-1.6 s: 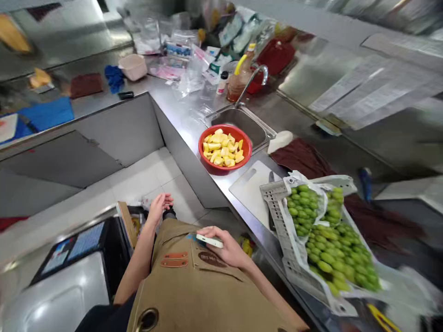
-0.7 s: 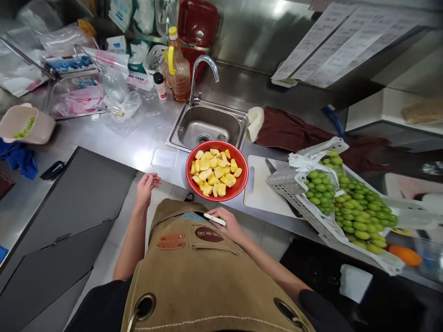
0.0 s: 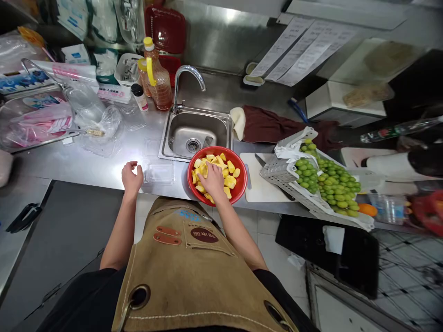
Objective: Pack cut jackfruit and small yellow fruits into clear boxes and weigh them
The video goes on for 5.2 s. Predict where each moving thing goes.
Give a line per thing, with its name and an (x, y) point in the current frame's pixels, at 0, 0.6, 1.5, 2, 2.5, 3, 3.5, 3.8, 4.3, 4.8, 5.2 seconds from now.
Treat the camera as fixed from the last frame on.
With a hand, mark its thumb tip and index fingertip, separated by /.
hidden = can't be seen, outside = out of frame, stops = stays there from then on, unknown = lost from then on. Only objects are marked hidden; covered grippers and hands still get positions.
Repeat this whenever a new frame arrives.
clear plastic clamshell box: (159, 173) (170, 178) (170, 171) (169, 168) (172, 167) (173, 168) (174, 167) (174, 168) (175, 168) stops
yellow jackfruit piece: hidden hidden hidden hidden hidden (174, 162) (175, 161) (175, 161) (174, 166) (175, 165) (185, 165)
left hand: (140, 165)/(138, 163) (156, 177)/(155, 174) (159, 174)/(157, 168) (160, 164)/(155, 162) (161, 161)/(157, 162) (162, 163)/(158, 163) (164, 163)/(159, 163) (164, 164)/(160, 163) (166, 163)/(162, 163) (172, 169)/(163, 163) (171, 172)/(165, 164)
right hand: (199, 172)/(204, 161) (167, 171)/(171, 162) (164, 165)/(166, 163) (208, 157)/(209, 153) (207, 156)/(204, 153) (172, 164)/(170, 160) (171, 166)/(171, 159) (170, 165)/(172, 160) (173, 170)/(172, 166) (174, 171)/(171, 168) (212, 162)/(206, 156)

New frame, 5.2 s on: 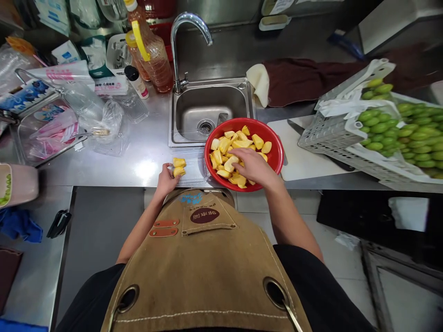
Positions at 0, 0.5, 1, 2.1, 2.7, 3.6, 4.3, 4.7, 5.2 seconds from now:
clear plastic clamshell box: (188, 169) (187, 171) (182, 176) (189, 174) (194, 172) (194, 173) (194, 173) (195, 172) (197, 172)
yellow jackfruit piece: (231, 163) (235, 165) (184, 168) (199, 165) stops
yellow jackfruit piece: hidden hidden hidden hidden (234, 146) (194, 176) (190, 177) (196, 172) (208, 170)
left hand: (180, 176)/(173, 167) (177, 174)/(171, 169) (171, 177)/(165, 173) (177, 177)/(171, 173) (196, 173)/(193, 157) (179, 167)/(174, 161) (178, 167)/(175, 160) (183, 168)/(177, 160) (194, 178)/(191, 171)
right hand: (232, 162)/(224, 154) (235, 169)/(232, 162) (184, 173)/(183, 165) (232, 141)/(227, 133) (238, 149)/(235, 142) (197, 180)/(194, 175) (194, 181)/(192, 179) (201, 175)/(199, 170) (226, 154)/(229, 148)

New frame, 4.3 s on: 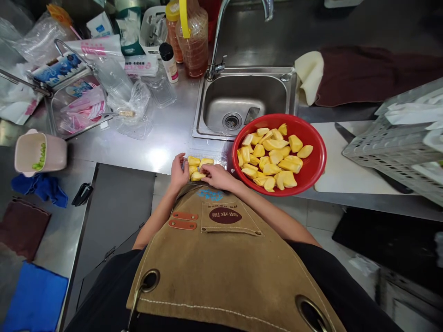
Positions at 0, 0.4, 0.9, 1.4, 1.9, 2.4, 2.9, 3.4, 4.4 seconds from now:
clear plastic clamshell box: (203, 170) (203, 169) (207, 169) (208, 168) (210, 169) (210, 169) stops
yellow jackfruit piece: (198, 176) (207, 174) (222, 176) stops
yellow jackfruit piece: hidden (247, 154) (246, 152) (246, 153) (214, 165) (213, 168) (213, 168) (221, 166) (221, 166)
left hand: (186, 161)/(184, 154) (192, 164)/(186, 154) (202, 175)/(200, 168) (201, 169)/(198, 161) (212, 170)/(212, 164) (200, 164)/(197, 153) (203, 165)/(200, 155) (204, 160)/(202, 154) (192, 159)/(190, 154)
right hand: (202, 179)/(200, 176) (211, 174)/(209, 169) (242, 154)/(246, 147) (245, 156)/(246, 140) (218, 169)/(215, 160) (225, 168)/(217, 165) (224, 168)/(217, 166) (261, 151)/(258, 146) (269, 152)/(265, 147)

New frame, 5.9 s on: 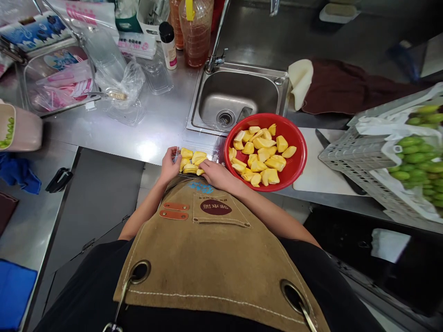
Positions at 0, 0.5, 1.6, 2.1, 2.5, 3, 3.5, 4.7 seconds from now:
clear plastic clamshell box: (196, 162) (196, 162) (199, 162) (204, 163) (205, 161) (207, 161) (208, 160) (202, 159)
yellow jackfruit piece: (200, 172) (200, 171) (215, 166) stops
yellow jackfruit piece: hidden hidden hidden hidden (252, 135) (258, 135) hidden (225, 144)
left hand: (180, 155)/(178, 149) (181, 154)/(178, 149) (192, 157)/(191, 154) (204, 171)/(203, 163) (206, 170)/(204, 161) (207, 168)/(205, 159) (201, 160)/(201, 154) (185, 153)/(182, 148)
right hand: (203, 173)/(199, 170) (205, 169)/(199, 170) (261, 150)/(259, 144) (258, 141)/(258, 132) (249, 142)/(250, 137) (250, 142)/(253, 133) (250, 148)/(241, 142) (218, 154)/(213, 143)

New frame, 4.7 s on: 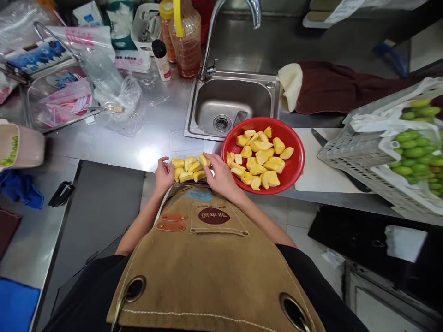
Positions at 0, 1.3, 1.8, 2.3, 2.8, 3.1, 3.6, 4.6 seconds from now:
clear plastic clamshell box: (190, 170) (192, 167) (196, 167) (198, 165) (200, 163) (201, 163) (202, 162) (205, 159)
yellow jackfruit piece: (204, 160) (221, 156) stops
yellow jackfruit piece: hidden hidden (266, 141) (214, 153) (189, 158) (190, 157) (191, 156) (201, 143)
left hand: (172, 165)/(169, 159) (177, 163)/(173, 158) (180, 162)/(176, 157) (180, 154)/(179, 155) (179, 154)/(182, 155) (181, 154)/(182, 155) (185, 153)/(184, 154) (193, 148)/(186, 150)
right hand: (204, 165)/(199, 153) (259, 143)/(265, 138) (262, 140)/(269, 136) (214, 149)/(210, 150) (192, 163)/(188, 157) (193, 162)/(192, 159) (192, 160)/(192, 156) (264, 145)/(268, 145)

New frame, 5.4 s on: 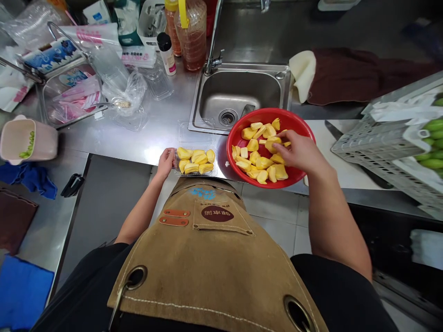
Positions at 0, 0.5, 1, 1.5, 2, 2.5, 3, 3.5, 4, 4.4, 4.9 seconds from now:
clear plastic clamshell box: (195, 161) (196, 157) (196, 155) (196, 153) (193, 150) (191, 149) (195, 144) (191, 142) (190, 139) (182, 136) (183, 144)
yellow jackfruit piece: (184, 153) (184, 153) (184, 153) (184, 153) (184, 153) (184, 153) (184, 153) (184, 153) (184, 153) (184, 153) (179, 136)
yellow jackfruit piece: (273, 145) (188, 161) (185, 159) (189, 150) (189, 150) (189, 150) (189, 150) (189, 150) (189, 150) (189, 150) (178, 148)
yellow jackfruit piece: hidden hidden hidden hidden hidden hidden (242, 111) (210, 117) (194, 124) (194, 126) (202, 141)
left hand: (176, 146)/(176, 152) (175, 144)/(175, 150) (175, 143)/(175, 148) (174, 143)/(174, 146) (174, 141)/(173, 145) (177, 142)/(169, 141) (194, 149)/(195, 146) (176, 146)/(167, 139) (174, 144)/(166, 138) (167, 137)/(161, 132) (166, 145)/(161, 135)
right hand: (272, 145)/(271, 138) (188, 166)/(187, 160) (190, 162)/(184, 161) (210, 151)/(205, 146) (200, 153)/(195, 151) (209, 140)/(202, 133) (238, 116)/(245, 111) (211, 121)/(204, 113) (198, 130)/(186, 126) (202, 128)/(199, 119) (202, 156)/(202, 153)

